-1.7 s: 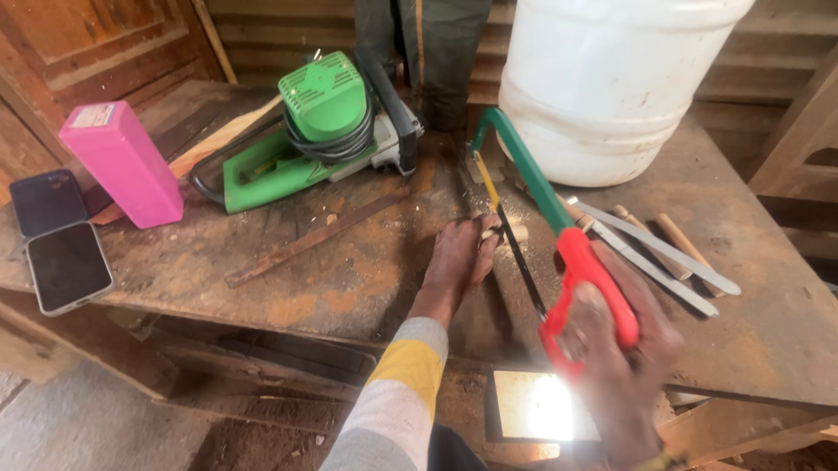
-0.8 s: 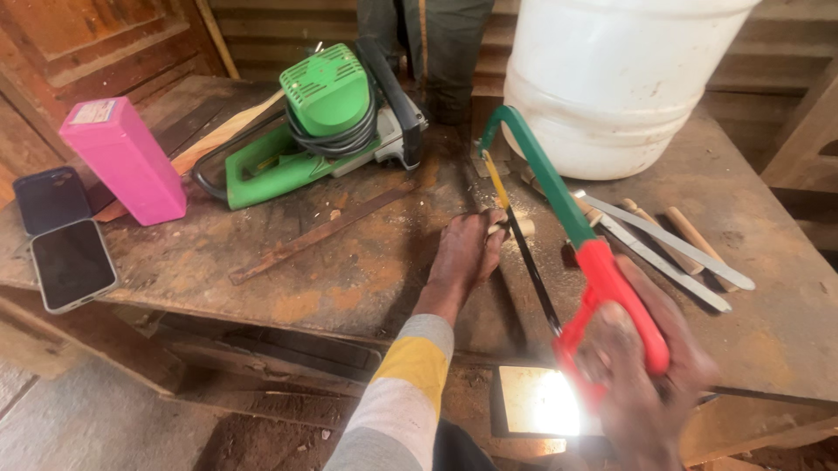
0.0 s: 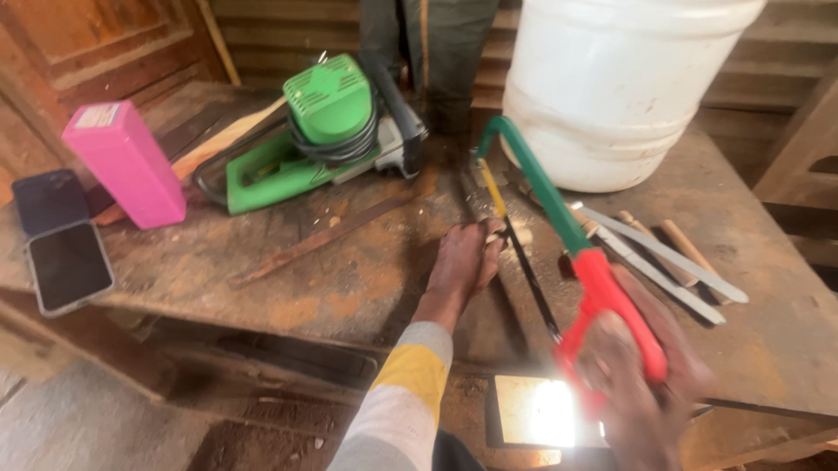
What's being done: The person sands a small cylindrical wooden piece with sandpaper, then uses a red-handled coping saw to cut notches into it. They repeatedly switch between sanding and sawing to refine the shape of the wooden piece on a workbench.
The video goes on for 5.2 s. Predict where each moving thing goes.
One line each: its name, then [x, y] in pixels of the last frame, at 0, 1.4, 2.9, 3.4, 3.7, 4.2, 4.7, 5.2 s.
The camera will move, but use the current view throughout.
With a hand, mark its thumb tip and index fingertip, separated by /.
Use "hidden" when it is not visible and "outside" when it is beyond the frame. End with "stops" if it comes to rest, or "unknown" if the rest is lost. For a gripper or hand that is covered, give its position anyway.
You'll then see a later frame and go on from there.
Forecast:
red-handled saw with green frame: [571, 243] [530, 222] [487, 216] stops
short pale wooden cylinder: [508, 237] [453, 205] [545, 175] [537, 197] [541, 196] [567, 193] [576, 198] [577, 198]
reddish sandpaper piece: hidden hidden [587, 247] [619, 192] [614, 193] [643, 182] [623, 187] [604, 188]
left hand: [498, 243]/[502, 227] [455, 204]/[439, 185] [537, 176]/[526, 155] [519, 185]/[515, 176] [532, 186]/[518, 171] [566, 193]/[546, 168] [580, 205]/[557, 174] [583, 204]/[560, 174]
right hand: [607, 322]/[624, 276] [590, 244]/[579, 247] [587, 263]/[598, 243] [609, 196]/[621, 188] [621, 196]/[612, 186] [646, 191]/[648, 184] [635, 203]/[625, 196] [626, 209]/[615, 201]

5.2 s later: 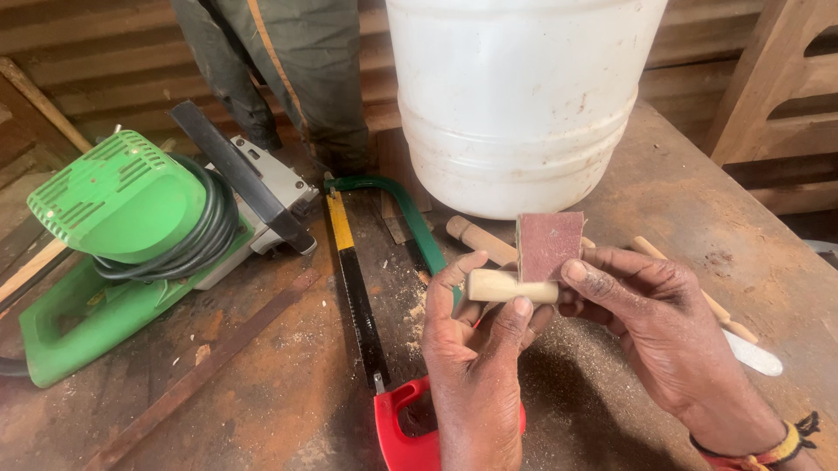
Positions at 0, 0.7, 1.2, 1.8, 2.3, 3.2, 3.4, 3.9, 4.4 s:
short pale wooden cylinder: [512, 287] [510, 286] [511, 287] [516, 289] [521, 288] [517, 288] [537, 314] [529, 307] [519, 317]
reddish sandpaper piece: [550, 246] [553, 245] [556, 245] [564, 245] [571, 244] [576, 243] [579, 239] [579, 244] [563, 257]
left hand: [521, 300]/[481, 248] [521, 298]/[481, 246] [521, 299]/[481, 248] [526, 301]/[486, 250] [537, 299]/[499, 256] [517, 299]/[472, 252] [521, 315]/[517, 283] [509, 289]/[534, 291] [502, 291]/[523, 308]
right hand: [586, 274]/[568, 259] [585, 283]/[570, 264] [576, 291]/[568, 260] [573, 288]/[571, 255] [577, 289]/[575, 255] [578, 287]/[578, 250] [582, 281]/[580, 245] [585, 290]/[583, 241] [572, 297]/[569, 245]

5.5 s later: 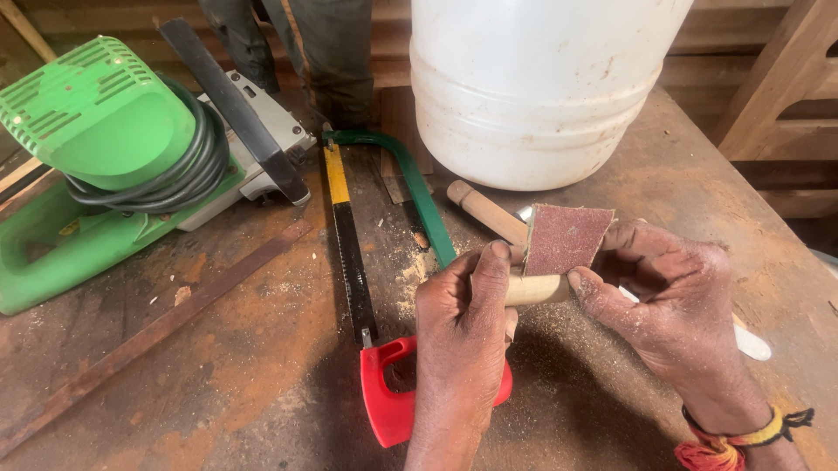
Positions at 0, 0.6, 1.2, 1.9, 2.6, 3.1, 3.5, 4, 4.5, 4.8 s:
red-handled saw with green frame: [405, 256] [405, 256] [405, 256] [411, 268] [462, 311] [449, 321] [446, 312] [434, 321] [435, 322] [434, 310]
short pale wooden cylinder: [526, 289] [528, 291] [483, 254] [368, 250] [359, 278] [450, 284] [333, 278] [401, 235] [458, 239] [465, 231]
reddish sandpaper piece: [567, 239] [568, 241] [556, 239] [533, 291] stops
left hand: [501, 250]/[527, 285] [502, 251]/[529, 275] [456, 247]/[478, 239] [365, 265]/[356, 235] [353, 286]/[351, 264] [446, 313]/[438, 277] [336, 291]/[346, 276] [389, 248]/[407, 220] [456, 247]/[454, 225] [463, 251]/[457, 222]
right hand: [573, 279]/[574, 251] [575, 281]/[577, 255] [576, 272]/[570, 233] [458, 361]/[494, 326] [525, 408]/[566, 380] [500, 356]/[506, 291] outside/[404, 366] outside/[464, 313] [520, 325]/[518, 276] [508, 221]/[483, 211]

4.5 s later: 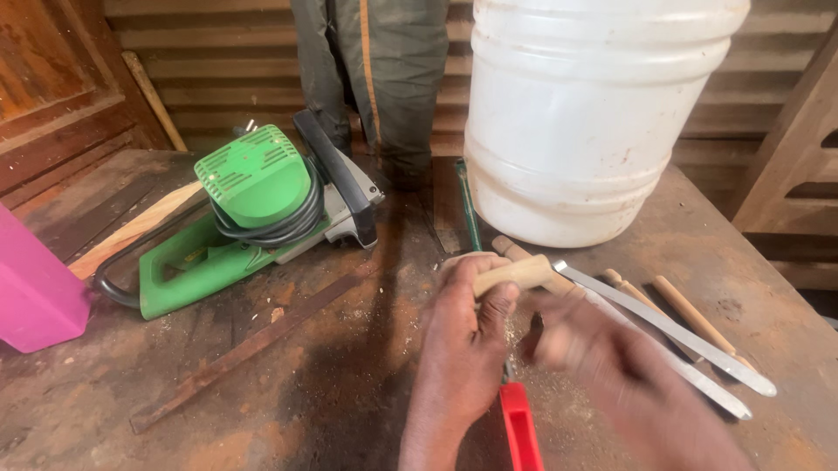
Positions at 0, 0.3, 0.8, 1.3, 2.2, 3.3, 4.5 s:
red-handled saw with green frame: [495, 334] [494, 325] [506, 311] [508, 314] [507, 317] [510, 319] [514, 317]
short pale wooden cylinder: [511, 276] [513, 272] [508, 256] [507, 258] [512, 265] stops
left hand: [511, 281]/[506, 267] [515, 284]/[509, 265] [490, 286]/[491, 262] [498, 288]/[503, 287] [495, 289]/[495, 290] [502, 289]/[501, 287] [502, 280]/[517, 288]
right hand: [555, 343]/[552, 311] [545, 266]/[524, 260] [534, 259]/[515, 251] [534, 264]/[515, 242] [532, 290]/[521, 250] [528, 284]/[517, 251] [532, 284]/[523, 246]

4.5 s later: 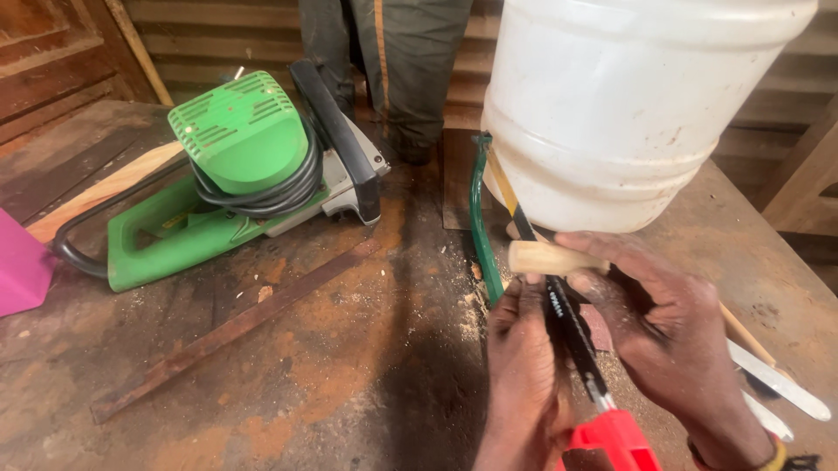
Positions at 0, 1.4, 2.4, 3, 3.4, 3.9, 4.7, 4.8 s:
short pale wooden cylinder: [557, 259] [563, 275] [567, 287] [566, 289] [571, 296] [566, 275] [575, 296] [576, 288]
left hand: [535, 276]/[550, 286] [538, 282]/[549, 278] [535, 291]/[548, 290] [536, 289]/[543, 285] [539, 296]/[546, 287] [538, 285]/[547, 277] [531, 311]/[510, 297] [526, 342]/[526, 332]
right hand: [578, 286]/[571, 240] [584, 297]/[571, 254] [590, 304]/[574, 264] [597, 314]/[580, 269] [598, 314]/[582, 270] [592, 309]/[583, 263] [603, 327]/[591, 275] [604, 327]/[592, 271]

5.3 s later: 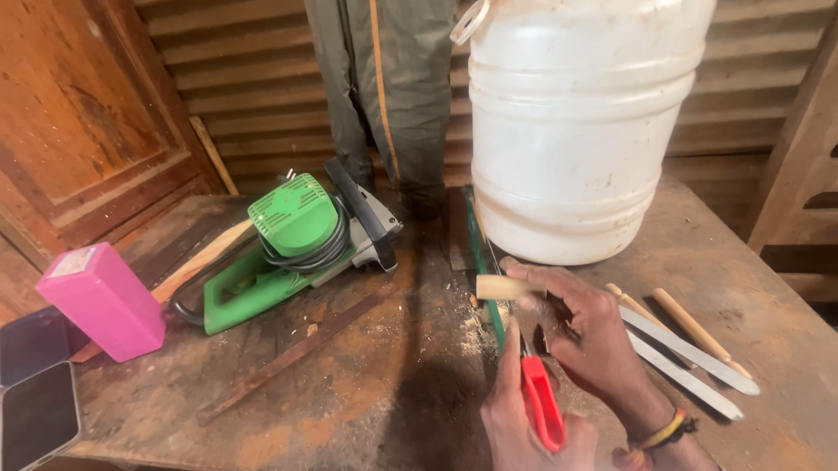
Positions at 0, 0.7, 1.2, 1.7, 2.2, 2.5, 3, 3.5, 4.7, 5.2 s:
red-handled saw with green frame: [511, 321] [484, 291] [481, 291] [476, 290] [477, 294] [478, 293] [484, 294] [484, 290] [499, 300] [488, 298]
short pale wooden cylinder: [509, 287] [494, 258] [496, 259] [492, 259] [495, 263] [492, 257] [504, 262] [500, 259] [481, 315] [457, 309]
left hand: [559, 410]/[503, 319] [539, 363]/[488, 284] [535, 361]/[490, 283] [528, 362]/[484, 287] [524, 367]/[484, 289] [526, 364]/[483, 287] [531, 366]/[491, 290] [541, 353]/[492, 279] [463, 326]/[479, 320] [436, 320]/[468, 300]
right hand: [537, 313]/[516, 275] [510, 278]/[499, 249] [512, 274]/[499, 251] [509, 270]/[493, 247] [515, 279]/[499, 255] [515, 274]/[499, 248] [521, 261]/[510, 264] [511, 265]/[499, 253] [544, 383]/[522, 398] [549, 363]/[527, 376]

